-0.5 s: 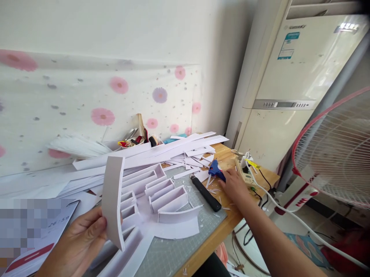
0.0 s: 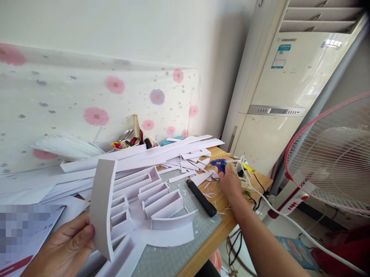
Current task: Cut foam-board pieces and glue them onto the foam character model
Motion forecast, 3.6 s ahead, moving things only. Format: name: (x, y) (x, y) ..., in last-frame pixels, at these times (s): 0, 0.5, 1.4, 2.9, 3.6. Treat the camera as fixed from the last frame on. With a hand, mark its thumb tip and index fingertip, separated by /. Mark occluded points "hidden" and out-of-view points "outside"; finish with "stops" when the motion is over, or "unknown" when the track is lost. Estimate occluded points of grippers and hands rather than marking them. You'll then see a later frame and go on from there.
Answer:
blue hot glue gun: (220, 165) (222, 167) (219, 172) stops
short curved white foam strip: hidden (103, 206) (174, 229) (172, 234) (172, 235)
right hand: (219, 172)/(223, 169) (224, 175)/(226, 171) (200, 224)/(195, 220) (198, 229)/(194, 227) (199, 228)/(194, 227)

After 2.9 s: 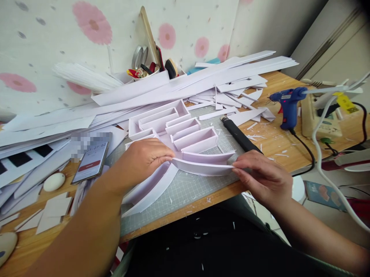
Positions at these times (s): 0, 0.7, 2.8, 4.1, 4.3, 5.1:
left hand: (172, 155)/(176, 160) (170, 155)/(178, 162) (168, 159)/(177, 169) (168, 157)/(178, 162) stops
right hand: (235, 169)/(232, 167) (236, 169)/(231, 168) (234, 177)/(229, 177) (231, 173)/(230, 174) stops

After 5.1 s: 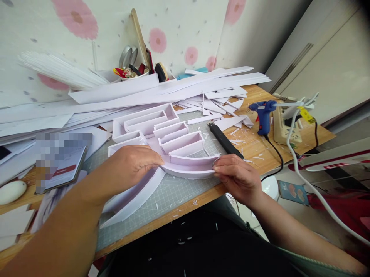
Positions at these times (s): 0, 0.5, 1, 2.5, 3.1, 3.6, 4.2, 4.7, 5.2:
blue hot glue gun: (264, 112) (264, 112) (264, 112) (264, 112) (260, 110) (265, 182) (188, 203) (187, 199) (187, 199)
left hand: (153, 161)/(166, 166) (153, 161)/(166, 168) (154, 162)/(165, 163) (154, 163)/(161, 169) (154, 164)/(164, 169) (153, 163)/(158, 165) stops
right hand: (217, 173)/(214, 174) (217, 175)/(214, 175) (217, 175)/(213, 175) (257, 140)/(260, 131) (255, 121)/(258, 120) (230, 192)/(226, 175) (184, 209)/(197, 214) (181, 203)/(195, 209) (182, 203)/(195, 207)

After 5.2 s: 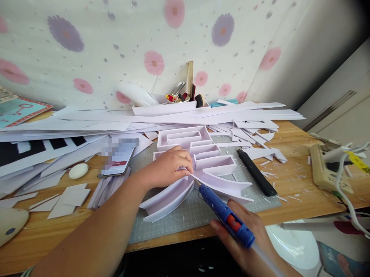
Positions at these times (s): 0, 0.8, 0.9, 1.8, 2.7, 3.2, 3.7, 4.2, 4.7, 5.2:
blue hot glue gun: (225, 215) (224, 216) (223, 217) (266, 239) (301, 143) (300, 146) (299, 150) stops
short curved white foam strip: (222, 194) (221, 193) (221, 193) (214, 192) (208, 190) (214, 195) (212, 195) (215, 196) (216, 202) (214, 199)
right hand: (215, 219)/(227, 228) (214, 221)/(226, 229) (214, 221)/(225, 228) (239, 234)/(249, 242) (290, 149)/(294, 152) unknown

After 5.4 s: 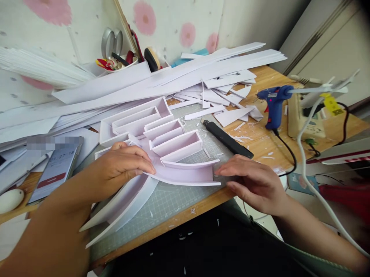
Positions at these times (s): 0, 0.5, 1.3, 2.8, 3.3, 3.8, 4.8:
short curved white foam strip: (182, 183) (182, 184) (190, 184) (195, 187) (184, 182) (171, 176) (171, 178)
white foam character model: (146, 148) (143, 151) (145, 164) (136, 165) (137, 164) (139, 149) (130, 153)
left hand: (144, 169)/(154, 175) (144, 171)/(153, 178) (53, 222)/(71, 209) (74, 238)/(78, 234) (83, 235)/(94, 231) (88, 212)/(93, 203) (69, 221)/(76, 216)
right hand: (228, 183)/(218, 176) (220, 188)/(216, 183) (226, 197)/(220, 192) (226, 165)/(223, 157) unknown

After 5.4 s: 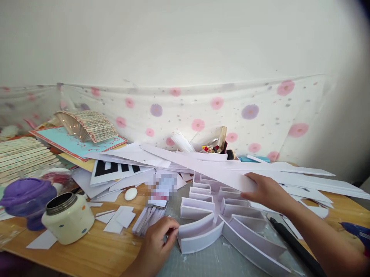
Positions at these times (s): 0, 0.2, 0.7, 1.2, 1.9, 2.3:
white foam character model: (218, 209) (219, 209) (226, 200) stops
long white foam strip: (199, 166) (217, 182) (209, 205) (184, 189) (191, 172) (183, 164)
left hand: (175, 228)/(180, 231) (175, 227)/(180, 230) (181, 212)/(182, 201) (189, 204)/(183, 193) (225, 203)/(236, 181) (220, 194)/(225, 173)
right hand: (243, 191)/(244, 181) (258, 217)/(257, 195) (249, 255)/(252, 226) (244, 256)/(235, 235) (270, 210)/(259, 202) (300, 242)/(296, 232)

